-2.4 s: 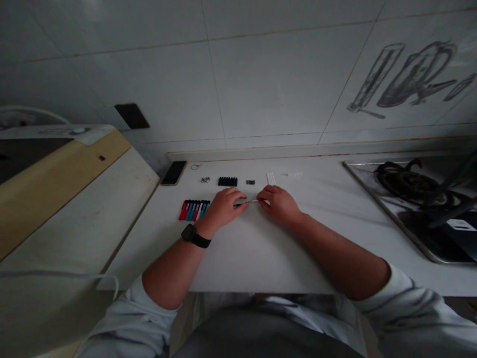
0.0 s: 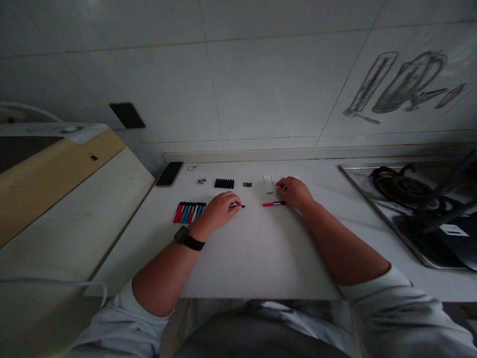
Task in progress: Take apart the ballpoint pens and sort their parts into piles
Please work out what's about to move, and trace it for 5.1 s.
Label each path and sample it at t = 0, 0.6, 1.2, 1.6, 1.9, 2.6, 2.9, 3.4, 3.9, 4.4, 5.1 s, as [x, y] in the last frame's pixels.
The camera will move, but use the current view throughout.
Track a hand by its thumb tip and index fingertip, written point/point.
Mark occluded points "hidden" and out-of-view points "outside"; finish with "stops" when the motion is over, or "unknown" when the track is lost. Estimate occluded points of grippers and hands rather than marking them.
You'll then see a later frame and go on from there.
red pen barrel with black clicker: [273, 204] [273, 204] [273, 204] [273, 204] [273, 204] [273, 204] [273, 204] [269, 199] [251, 204] [257, 205] [217, 192]
small metal spring: hidden hidden [243, 198] [252, 181] [255, 181] [255, 180] hidden hidden hidden hidden hidden
left hand: [239, 207]/[240, 207] [239, 207]/[240, 207] [241, 200]/[239, 200] [239, 197]/[237, 192] [238, 197]/[237, 192] [237, 197]/[237, 192] [237, 200]/[239, 195] [241, 206]/[242, 200] [245, 209]/[244, 208] [245, 211]/[246, 203] [221, 197]/[225, 185]
right hand: [279, 188]/[277, 186] [274, 191]/[274, 190] [247, 199]/[247, 200] [254, 181]/[253, 183] [257, 180]/[258, 181] [257, 178]/[258, 179] [274, 193]/[272, 194] [273, 202]/[268, 202] [255, 205]/[255, 198] [262, 200]/[256, 195] [253, 207]/[247, 199]

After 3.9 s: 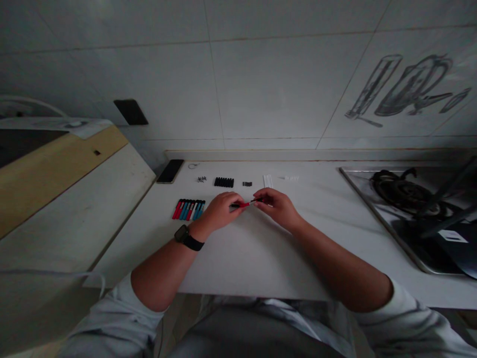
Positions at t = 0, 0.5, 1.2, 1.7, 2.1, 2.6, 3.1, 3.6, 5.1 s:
red pen barrel with black clicker: [250, 203] [256, 204] [216, 190] [206, 213] [204, 220] [204, 217] [205, 214] hidden [204, 211]
black pen grip section: [236, 206] [236, 206] [236, 206] [239, 207] [243, 207] [246, 208] [248, 206] [250, 200] [256, 202]
silver pen tip cone: hidden hidden [230, 206] [233, 204] [237, 205] [239, 207] [241, 207] [243, 200] [251, 202]
left hand: [244, 208]/[243, 207] [244, 210]/[245, 202] [221, 195]/[225, 184] [215, 206]/[213, 198] [214, 209]/[211, 205] [214, 205]/[211, 205] [212, 201]/[207, 200] [246, 205]/[245, 203] [252, 197]/[250, 207]
right hand: [254, 204]/[254, 198] [261, 199]/[255, 195] [252, 207]/[246, 198] [248, 214]/[241, 209] [250, 211]/[243, 210] [252, 210]/[246, 207] [255, 208]/[249, 206] [256, 200]/[254, 198] [260, 200]/[258, 204]

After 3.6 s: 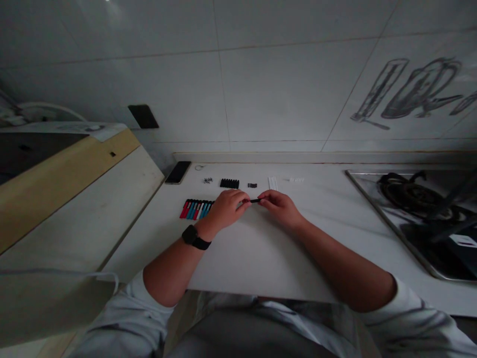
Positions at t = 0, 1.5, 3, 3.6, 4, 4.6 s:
black pen grip section: [255, 201] [261, 202] [260, 198] stops
silver pen tip cone: [248, 201] [256, 203] [254, 197] [240, 184] [203, 180] [209, 179]
left hand: [251, 205]/[249, 204] [256, 198]/[255, 208] [254, 199]/[253, 200] [237, 185]/[237, 186] [200, 184]/[202, 185] [208, 184]/[210, 181]

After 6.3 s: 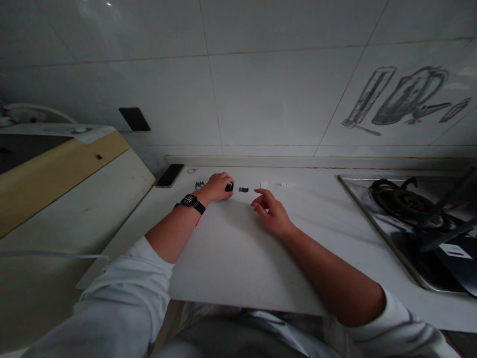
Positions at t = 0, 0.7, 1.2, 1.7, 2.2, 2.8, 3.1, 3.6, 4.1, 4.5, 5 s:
left hand: [231, 193]/[233, 184] [233, 193]/[235, 183] [250, 215]/[251, 210] [242, 215]/[242, 213] [240, 217]/[239, 219] [240, 217]/[239, 219] [240, 218]/[239, 219] [240, 218]/[239, 219] [240, 217]/[239, 218] [240, 218]/[239, 219] [203, 182]/[200, 186]
right hand: [256, 206]/[254, 193] [255, 207]/[253, 195] [258, 206]/[254, 199] [255, 214]/[257, 220] stops

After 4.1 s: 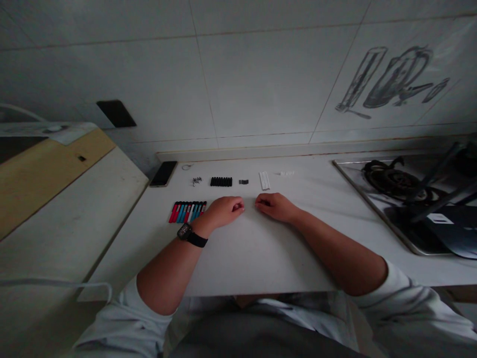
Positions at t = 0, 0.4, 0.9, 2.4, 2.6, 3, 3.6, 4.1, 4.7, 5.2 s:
red pen barrel with black clicker: hidden hidden [202, 212] [238, 208] [243, 208] [243, 200] [249, 202] [255, 204] [267, 206] [265, 208]
left hand: [243, 210]/[242, 211] [243, 210]/[242, 212] [202, 177]/[199, 181] [241, 212]/[239, 210] [246, 212]/[245, 209] [243, 201]/[241, 198] [247, 202]/[244, 200] [249, 204]/[247, 204] [201, 180]/[200, 173] [193, 188]/[194, 182]
right hand: [258, 206]/[258, 209] [258, 206]/[258, 209] [257, 206]/[258, 209] [254, 207]/[251, 205] [252, 211]/[250, 211] [253, 208]/[251, 206] [254, 207]/[251, 204] [256, 207]/[252, 204] [270, 206]/[269, 206] [265, 206]/[266, 204]

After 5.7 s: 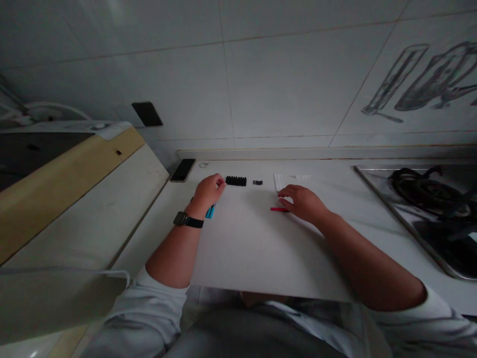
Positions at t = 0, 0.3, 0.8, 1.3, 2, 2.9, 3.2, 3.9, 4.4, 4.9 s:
black pen grip section: [245, 181] [245, 181] [245, 181] [246, 181] [257, 176] [268, 189] [266, 188] [262, 192] stops
silver pen tip cone: [224, 184] [247, 201] [246, 201] [246, 199] [245, 194] [254, 192] stops
left hand: [224, 185]/[224, 185] [248, 203]/[245, 203] [246, 203]/[245, 203] [245, 202]/[244, 201] [244, 197]/[245, 197] [254, 195]/[251, 191] stops
right hand: [281, 200]/[278, 199] [278, 192]/[274, 189] [254, 186]/[248, 182] [250, 183]/[247, 183] [259, 180]/[256, 179] [270, 192]/[268, 188] [270, 191]/[268, 189] [267, 196]/[264, 193] stops

